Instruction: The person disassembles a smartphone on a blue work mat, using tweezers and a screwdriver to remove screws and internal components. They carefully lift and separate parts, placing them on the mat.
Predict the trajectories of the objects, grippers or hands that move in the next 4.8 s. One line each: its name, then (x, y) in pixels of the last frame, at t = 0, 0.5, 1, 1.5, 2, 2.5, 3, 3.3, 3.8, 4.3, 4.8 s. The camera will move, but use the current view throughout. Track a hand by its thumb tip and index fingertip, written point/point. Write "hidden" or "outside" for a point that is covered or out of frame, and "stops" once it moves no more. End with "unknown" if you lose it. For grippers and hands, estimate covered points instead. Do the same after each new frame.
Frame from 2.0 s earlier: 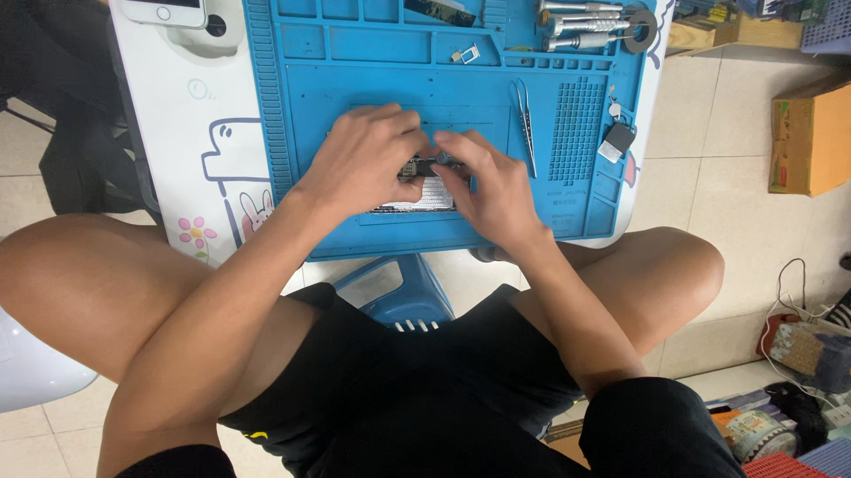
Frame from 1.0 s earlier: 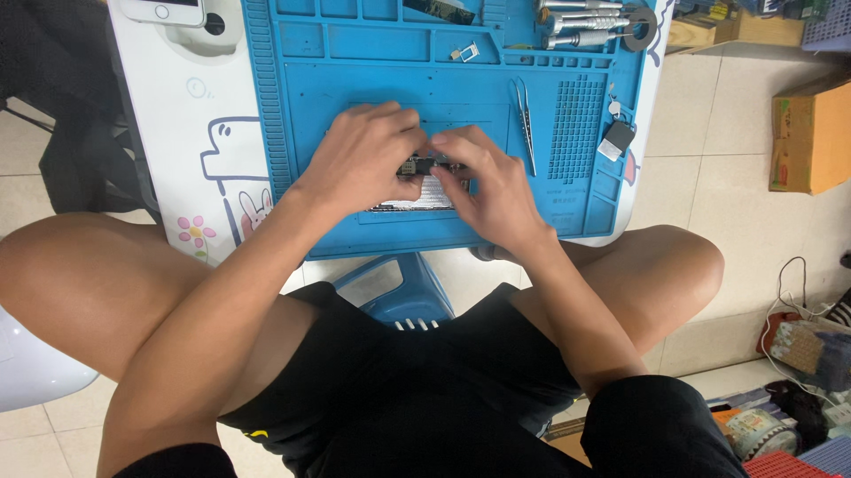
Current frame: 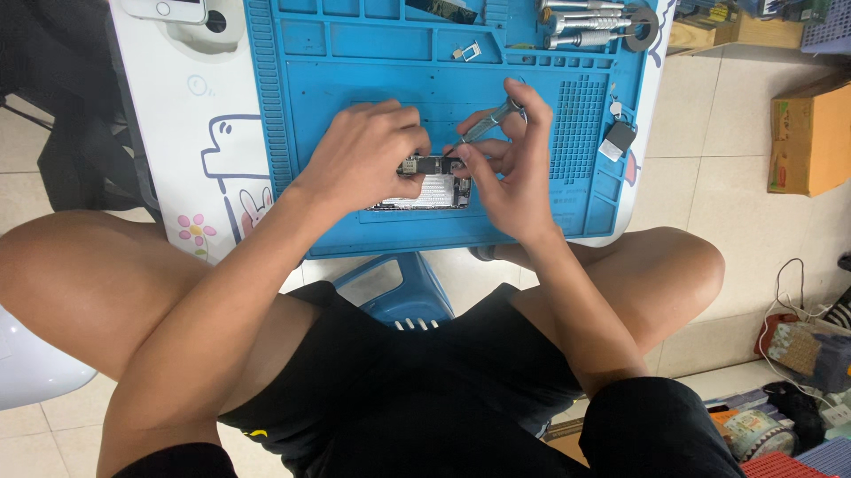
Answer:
teal precision screwdriver: (483, 126) (475, 128) (473, 130) (464, 141) (454, 154) (466, 152) (455, 159) (466, 154) (459, 158) (462, 156) (465, 155)
right hand: (464, 147)/(507, 91) (456, 151)/(492, 97) (454, 152)/(488, 102) (451, 158)/(469, 114) (442, 159)/(453, 128) (452, 159)/(469, 125) (448, 161)/(441, 134) (454, 156)/(454, 128) (448, 160)/(444, 124) (450, 159)/(455, 142) (446, 158)/(448, 160)

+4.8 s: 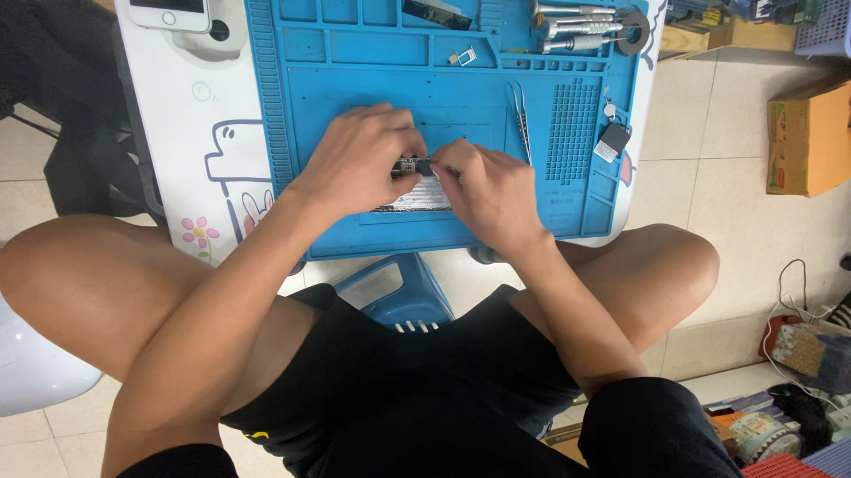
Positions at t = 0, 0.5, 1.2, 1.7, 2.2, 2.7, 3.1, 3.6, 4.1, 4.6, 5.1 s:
teal precision screwdriver: (461, 156) (464, 155) (460, 153) (458, 158) (455, 160) (459, 156) (465, 149) (477, 147) (460, 153) (463, 156) (457, 151)
right hand: (442, 160)/(444, 161) (447, 160)/(463, 145) (442, 159)/(456, 147) (446, 162)/(453, 151) (441, 163)/(447, 153) (443, 156)/(450, 149) (450, 155)/(458, 141) (450, 151)/(442, 145) (448, 158)/(457, 129) (445, 162)/(455, 133) (441, 164)/(456, 136)

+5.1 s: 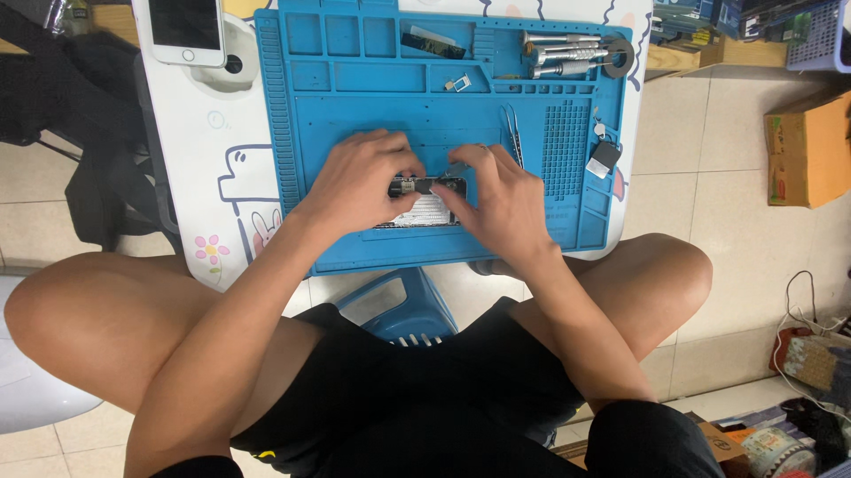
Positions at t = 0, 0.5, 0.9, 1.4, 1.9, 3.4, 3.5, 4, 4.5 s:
teal precision screwdriver: (453, 170) (461, 173) (459, 176) (448, 174) (448, 175) (493, 149) (506, 140) (564, 133) (514, 171)
left hand: (416, 192)/(415, 176) (412, 193)/(415, 177) (413, 192)/(416, 178) (413, 193)/(415, 177) (413, 192)/(416, 175) (426, 161)/(429, 161) (423, 150)/(423, 147) (401, 112)/(399, 112) (421, 140)/(418, 138)
right hand: (439, 183)/(452, 157) (446, 176)/(464, 158) (454, 180)/(462, 173) (451, 178)/(459, 172) (455, 177)/(456, 171) (487, 146)/(519, 133) (493, 138)/(528, 127) (556, 137)/(581, 111) (501, 171)/(500, 146)

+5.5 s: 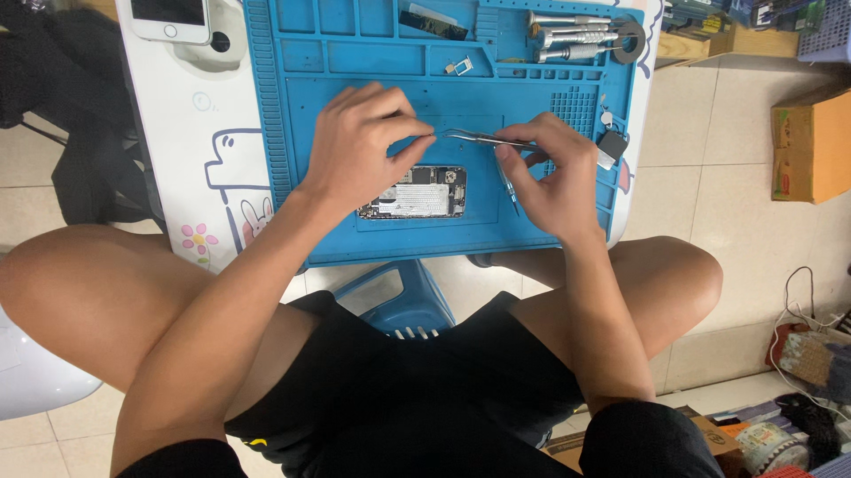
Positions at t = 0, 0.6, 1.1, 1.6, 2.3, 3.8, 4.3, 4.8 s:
teal precision screwdriver: (509, 183) (509, 183) (509, 183) (509, 183) (509, 183) (509, 183) (509, 183) (514, 160)
curved metal tweezers: (495, 141) (485, 143) (480, 151) (501, 147) (602, 127) (600, 124) (543, 133) (533, 135)
left hand: (437, 133)/(429, 134) (439, 132)/(431, 135) (439, 134)/(430, 137) (441, 144)/(433, 128) (412, 185)/(405, 169) (401, 175)/(405, 164) (405, 176)/(410, 163) (405, 177)/(409, 136)
right hand: (501, 143)/(495, 137) (493, 144)/(490, 143) (486, 151)/(484, 153) (505, 149)/(503, 150) (605, 132)/(607, 124) (597, 125)/(597, 114) (537, 143)/(543, 138) (511, 164)/(528, 158)

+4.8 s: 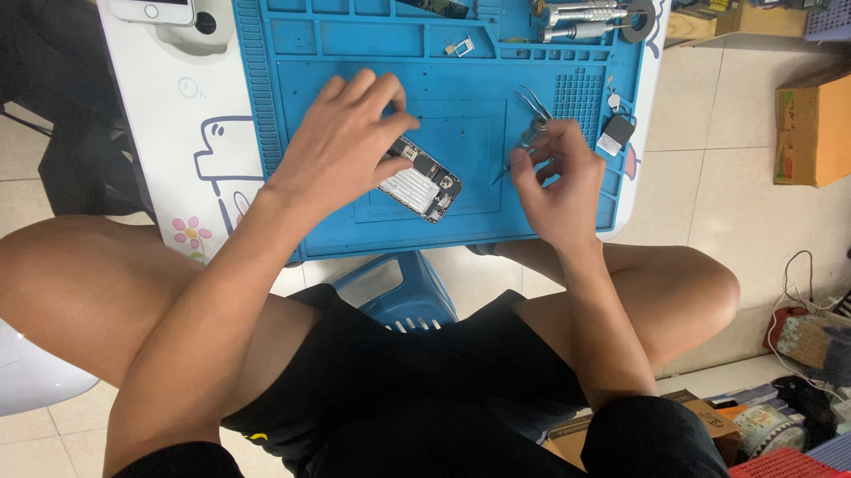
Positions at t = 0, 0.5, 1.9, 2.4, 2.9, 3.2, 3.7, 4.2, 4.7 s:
teal precision screwdriver: (523, 147) (473, 135) (433, 143) (428, 149) (420, 148) (417, 150) (406, 154) stops
right hand: (517, 151)/(535, 145) (470, 144)/(503, 117) (439, 148)/(452, 127) (424, 161)/(445, 140) (428, 154)/(432, 142) (424, 150)/(426, 144) (423, 161)/(415, 163) (424, 159)/(419, 158) (412, 155)/(414, 147)

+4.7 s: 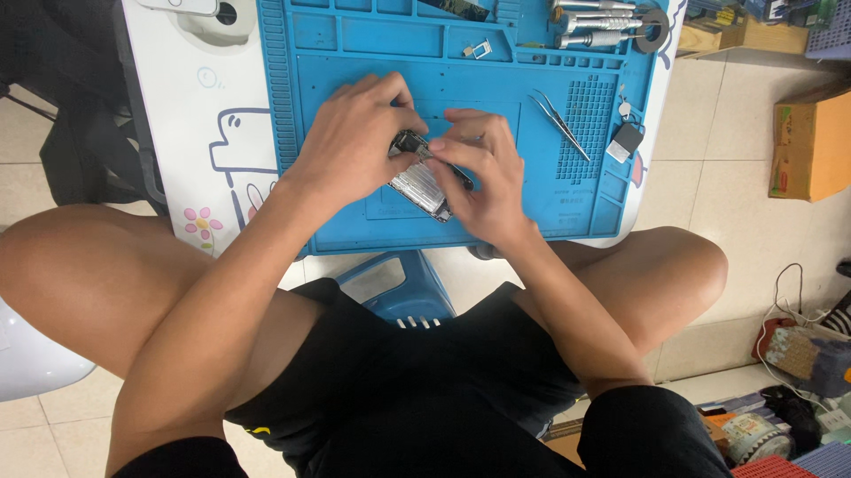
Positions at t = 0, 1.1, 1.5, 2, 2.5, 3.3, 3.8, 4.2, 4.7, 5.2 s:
teal precision screwdriver: (427, 150) (431, 148) (431, 148) (431, 143) (431, 150) (486, 119) (507, 112) (507, 112) (519, 128) (491, 154)
left hand: (418, 153)/(421, 133) (419, 157)/(422, 131) (420, 158)/(421, 130) (419, 157)/(420, 131) (414, 159)/(415, 129) (414, 159)/(421, 130) (451, 153)/(444, 141) (450, 153)/(445, 140) (448, 145)/(440, 137) (447, 137)/(434, 146)
right hand: (431, 154)/(436, 146) (435, 150)/(442, 138) (435, 153)/(444, 139) (443, 148)/(434, 132) (440, 157)/(435, 144) (480, 132)/(520, 96) (495, 124)/(553, 88) (495, 123)/(551, 86) (522, 129)/(514, 102) (449, 150)/(453, 151)

